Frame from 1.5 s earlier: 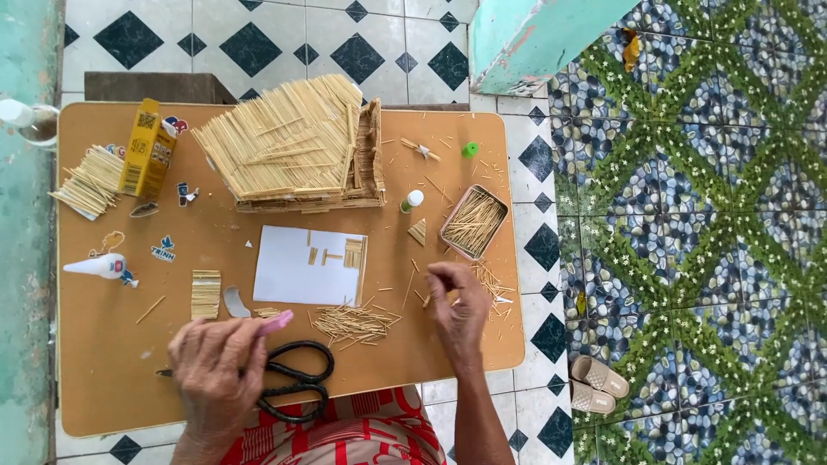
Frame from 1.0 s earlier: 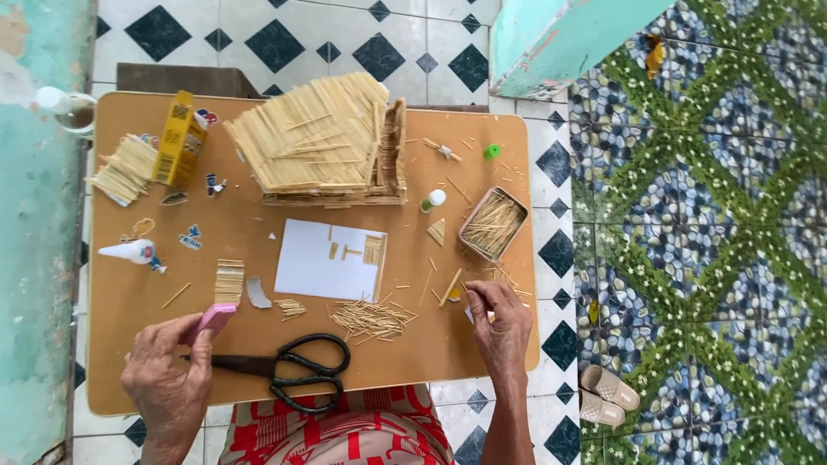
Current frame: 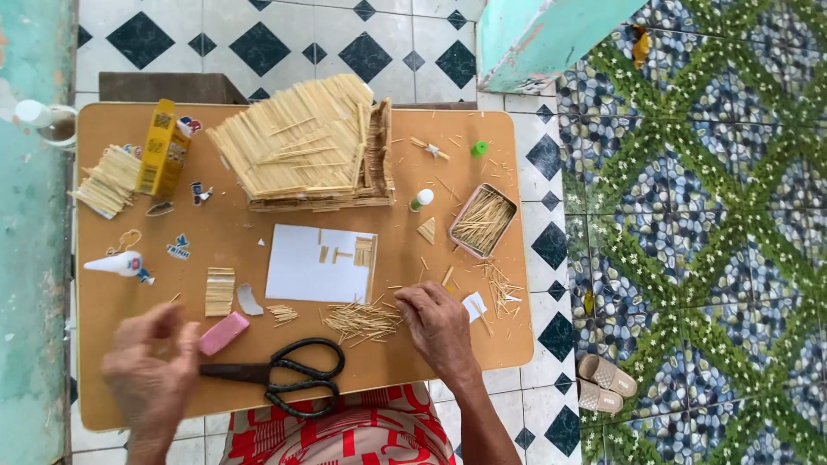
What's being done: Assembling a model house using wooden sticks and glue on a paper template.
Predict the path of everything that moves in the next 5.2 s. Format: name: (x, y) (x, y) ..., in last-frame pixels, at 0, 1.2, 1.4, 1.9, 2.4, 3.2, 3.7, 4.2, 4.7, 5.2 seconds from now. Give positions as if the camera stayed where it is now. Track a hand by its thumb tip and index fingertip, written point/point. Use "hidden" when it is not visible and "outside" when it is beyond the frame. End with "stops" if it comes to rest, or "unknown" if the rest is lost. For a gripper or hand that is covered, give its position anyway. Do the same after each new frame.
white glue squeeze bottle: (121, 264) (148, 278) (290, 307) (357, 318) (393, 290) (377, 285) (365, 299) (391, 293) (370, 304) (390, 301)
white conical glue cap: (96, 265) (130, 290) (284, 317) (362, 336) (374, 284) (361, 280) (362, 283) (374, 277) (354, 293) (372, 285)
left hand: (192, 324)/(179, 306) (172, 268)/(157, 258) (310, 302)/(306, 277) (360, 296)/(362, 286) (350, 298)/(354, 280) (341, 295)/(341, 278) (356, 308)/(355, 301) (354, 298)/(359, 278) (366, 307)/(366, 293) (358, 303)/(360, 280)
right hand: (397, 303)/(399, 292) (399, 294)/(396, 284) (369, 290)/(371, 272) (361, 318)/(361, 310) (384, 290)/(394, 281) (369, 289)/(379, 273) (360, 312)/(366, 294) (388, 299)/(396, 283) (367, 308)/(375, 297) (389, 304)/(394, 290)

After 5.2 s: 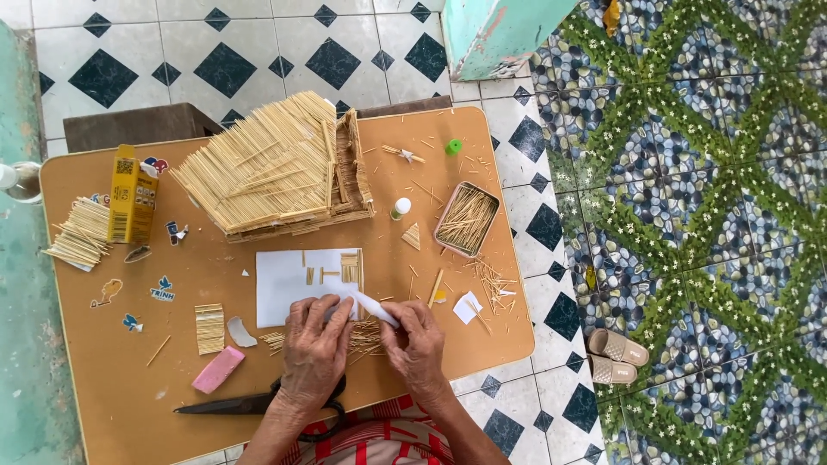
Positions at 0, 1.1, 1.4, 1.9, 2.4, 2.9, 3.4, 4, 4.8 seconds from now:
white glue squeeze bottle: (382, 314) (373, 326) (349, 338) (326, 326) (329, 302) (337, 301) (335, 301) (353, 315) (353, 276)
white conical glue cap: (363, 300) (352, 320) (336, 337) (336, 321) (339, 296) (350, 289) (349, 289) (358, 314) (345, 276)
left hand: (351, 320)/(349, 297) (373, 334)/(371, 315) (354, 346)/(345, 329) (334, 332)/(324, 315) (337, 300)/(335, 290) (351, 294)/(349, 278) (352, 293)/(348, 278) (359, 321)/(350, 299) (357, 318)/(356, 299)
right hand: (382, 316)/(385, 303) (375, 332)/(380, 321) (352, 343)/(353, 326) (359, 329)/(364, 310) (357, 323)/(357, 304) (356, 320)/(357, 302) (356, 319)/(357, 303) (347, 325)/(354, 297) (342, 278)/(341, 268)

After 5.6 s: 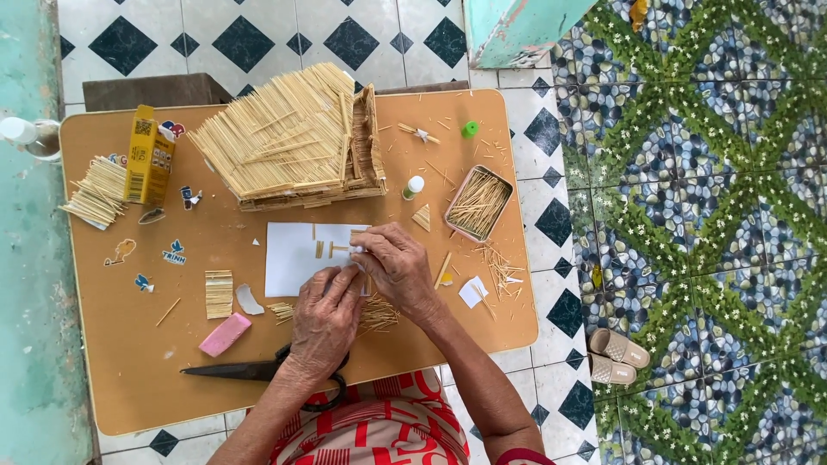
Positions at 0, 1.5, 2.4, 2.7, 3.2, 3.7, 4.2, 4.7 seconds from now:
white glue squeeze bottle: (362, 249) (385, 251) (395, 288) stops
white conical glue cap: (354, 249) (373, 251) (381, 286) stops
left hand: (361, 294)/(364, 272) (348, 277)/(346, 260) (345, 261)/(348, 246) (342, 261)/(342, 250) (344, 267)/(346, 262) stops
right hand: (352, 252)/(352, 241) (378, 254)/(381, 242) (387, 290)/(392, 278) stops

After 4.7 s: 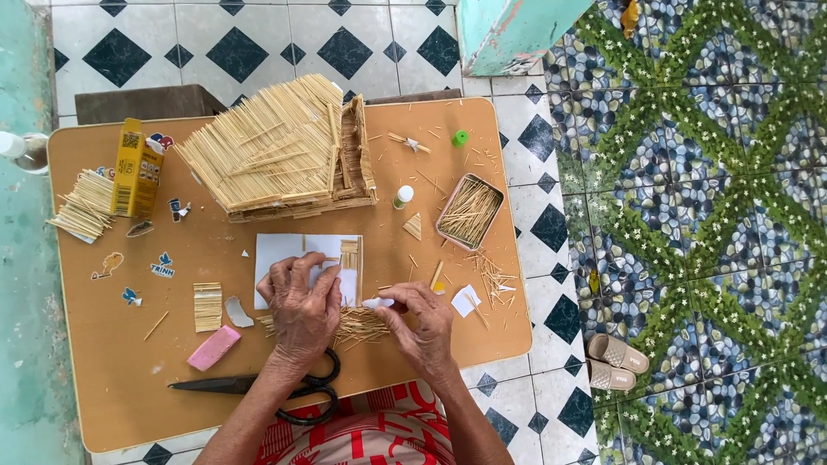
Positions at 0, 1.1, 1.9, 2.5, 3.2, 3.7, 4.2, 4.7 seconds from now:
white glue squeeze bottle: (384, 302) (384, 301) (355, 335) (362, 347) (354, 342) (354, 341) (369, 361) (337, 340)
white conical glue cap: (370, 304) (369, 302) (369, 324) (375, 342) (367, 333) (375, 330) (390, 349) (444, 308)
left hand: (335, 276)/(338, 273) (338, 273)/(344, 263) (368, 345)/(362, 322) (373, 352)/(368, 327) (361, 347)/(353, 324) (360, 347)/(355, 326) (372, 366)/(388, 361) (338, 350)/(338, 324)
right hand: (378, 305)/(381, 293) (376, 305)/(379, 293) (362, 332)/(364, 318) (373, 346)/(377, 333) (369, 331)/(372, 324) (364, 338)/(363, 325) (381, 357)/(378, 348) (447, 314)/(436, 308)

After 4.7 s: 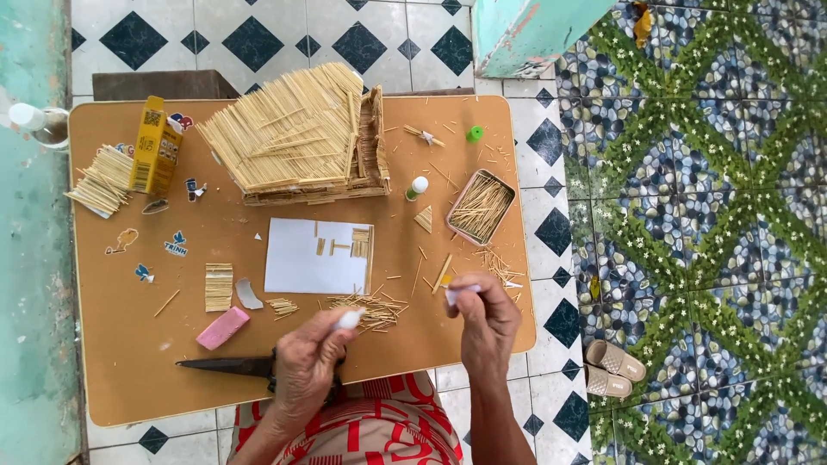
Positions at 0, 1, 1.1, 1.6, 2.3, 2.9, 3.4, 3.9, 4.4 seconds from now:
white glue squeeze bottle: (348, 322) (343, 286) (344, 285) (340, 278) (312, 262) (313, 251) (308, 246) hidden hidden
white conical glue cap: (459, 293) (377, 284) (376, 284) (386, 283) hidden hidden hidden hidden hidden
left hand: (349, 332)/(349, 306) (336, 295)/(333, 287) (342, 301)/(335, 286) (337, 291)/(329, 260) (316, 269)/(317, 250) (324, 262)/(327, 243) (328, 254)/(330, 237) (329, 249)/(331, 235) (298, 247)/(327, 233)
right hand: (462, 299)/(451, 293) (347, 290)/(346, 277) (347, 291)/(345, 274) (359, 287)/(355, 269) (408, 297)/(408, 285) stops

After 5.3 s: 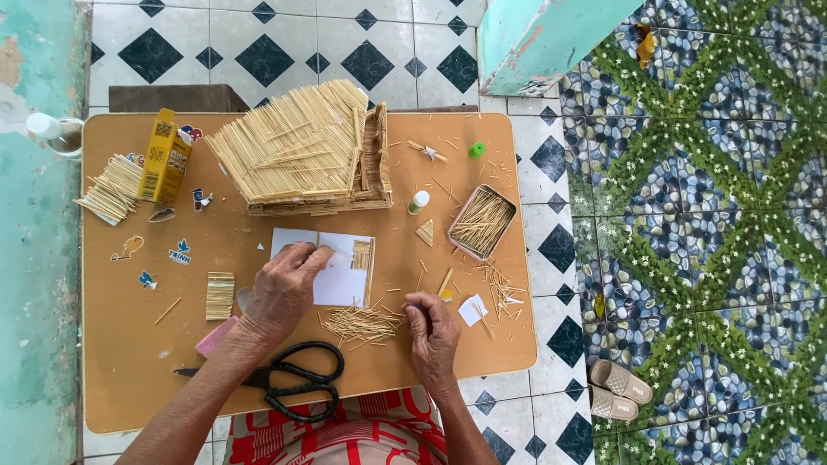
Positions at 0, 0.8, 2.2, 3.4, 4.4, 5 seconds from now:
white glue squeeze bottle: hidden hidden hidden hidden (380, 353) (296, 350)
white conical glue cap: hidden hidden hidden hidden (406, 358) (392, 344)
left hand: (306, 259)/(328, 249) (310, 260)/(330, 249) (311, 260)/(328, 250) (316, 259)/(320, 249) (374, 360)/(378, 347) (302, 358)/(293, 341)
right hand: (412, 307)/(409, 298) (411, 307)/(408, 298) (409, 306)/(407, 298) (410, 307)/(407, 299) (378, 362)/(380, 343) (392, 359)/(382, 335)

